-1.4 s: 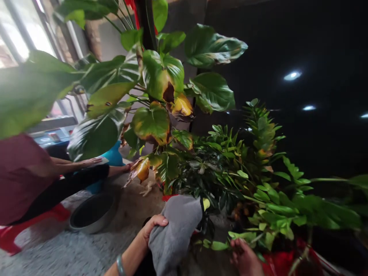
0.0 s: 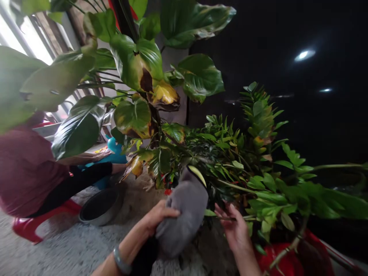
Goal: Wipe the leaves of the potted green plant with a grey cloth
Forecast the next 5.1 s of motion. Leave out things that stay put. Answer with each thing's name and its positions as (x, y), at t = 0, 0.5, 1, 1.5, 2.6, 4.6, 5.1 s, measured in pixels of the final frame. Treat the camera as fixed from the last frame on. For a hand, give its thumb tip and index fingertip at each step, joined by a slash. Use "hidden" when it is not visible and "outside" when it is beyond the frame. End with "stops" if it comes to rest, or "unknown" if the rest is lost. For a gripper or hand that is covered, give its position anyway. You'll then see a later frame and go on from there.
grey cloth with yellow underside: (184, 211) (180, 211) (182, 209) (181, 194) (179, 185) (169, 217) (171, 226)
left hand: (174, 216)/(176, 211) (175, 212)/(177, 208) (176, 214)/(178, 210) (175, 205)/(174, 202) (171, 197)/(172, 193) unknown
right hand: (229, 205)/(229, 205) (233, 209)/(231, 207) (231, 207)/(230, 208) (221, 211)/(224, 211) unknown

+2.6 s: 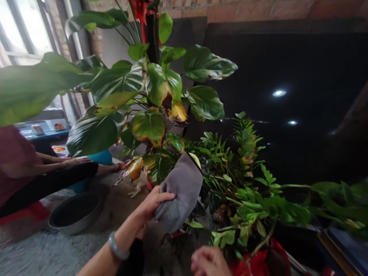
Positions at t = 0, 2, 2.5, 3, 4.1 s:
grey cloth with yellow underside: (181, 192) (172, 219) (173, 227) (181, 228) (220, 208)

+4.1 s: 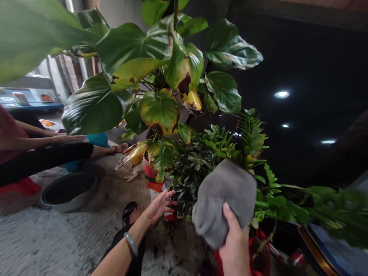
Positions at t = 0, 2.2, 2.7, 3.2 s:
grey cloth with yellow underside: (224, 202) (201, 180) (209, 195) (222, 217)
right hand: (221, 204)/(222, 203) (200, 190)/(201, 188) (206, 205)/(209, 201) (223, 214)/(225, 214)

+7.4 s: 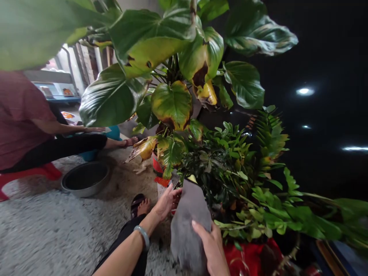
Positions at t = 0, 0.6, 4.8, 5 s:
grey cloth with yellow underside: (191, 225) (191, 231) (194, 209) (196, 191)
left hand: (173, 182)/(187, 189) (175, 184)/(187, 191) (186, 212)/(187, 195) (201, 178)/(197, 173)
right hand: (194, 220)/(196, 217) (200, 229)/(200, 232) (220, 191)/(215, 195) (219, 193)/(214, 198)

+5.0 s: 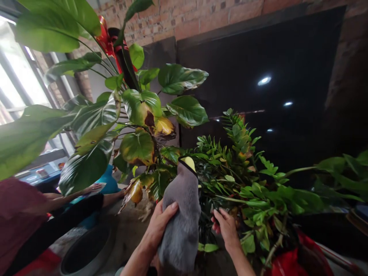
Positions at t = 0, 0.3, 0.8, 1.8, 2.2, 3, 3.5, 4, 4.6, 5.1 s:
grey cloth with yellow underside: (181, 217) (194, 239) (189, 245) (180, 258) (170, 238) (158, 235) (180, 261) (182, 262) (152, 227) (171, 234)
left hand: (179, 202)/(182, 197) (191, 236)/(196, 220) unknown
right hand: (212, 208)/(213, 216) (216, 215)/(216, 223) (214, 221)/(216, 231) (212, 221)/(214, 232) (210, 218)/(212, 229) (213, 219)/(214, 229) (211, 215)/(209, 217) (202, 212)/(202, 214) (205, 211)/(200, 215) (203, 227)/(206, 234)

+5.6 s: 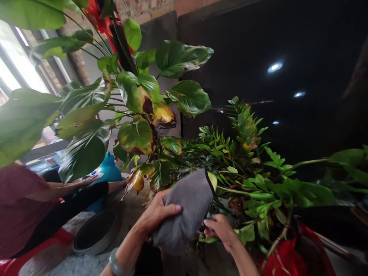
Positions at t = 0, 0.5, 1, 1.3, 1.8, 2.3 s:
grey cloth with yellow underside: (185, 209) (181, 207) (175, 246) (167, 205) (174, 194) (186, 187)
left hand: (182, 208)/(186, 198) (178, 210)/(180, 201) (168, 249)/(171, 238) (169, 200)/(168, 202) (174, 188)/(176, 182) (186, 184)/(189, 183)
right hand: (203, 221)/(204, 225) (205, 216)/(210, 221) (206, 214)/(212, 220) (206, 211)/(209, 217) (206, 210)/(210, 216) (207, 213)/(207, 218)

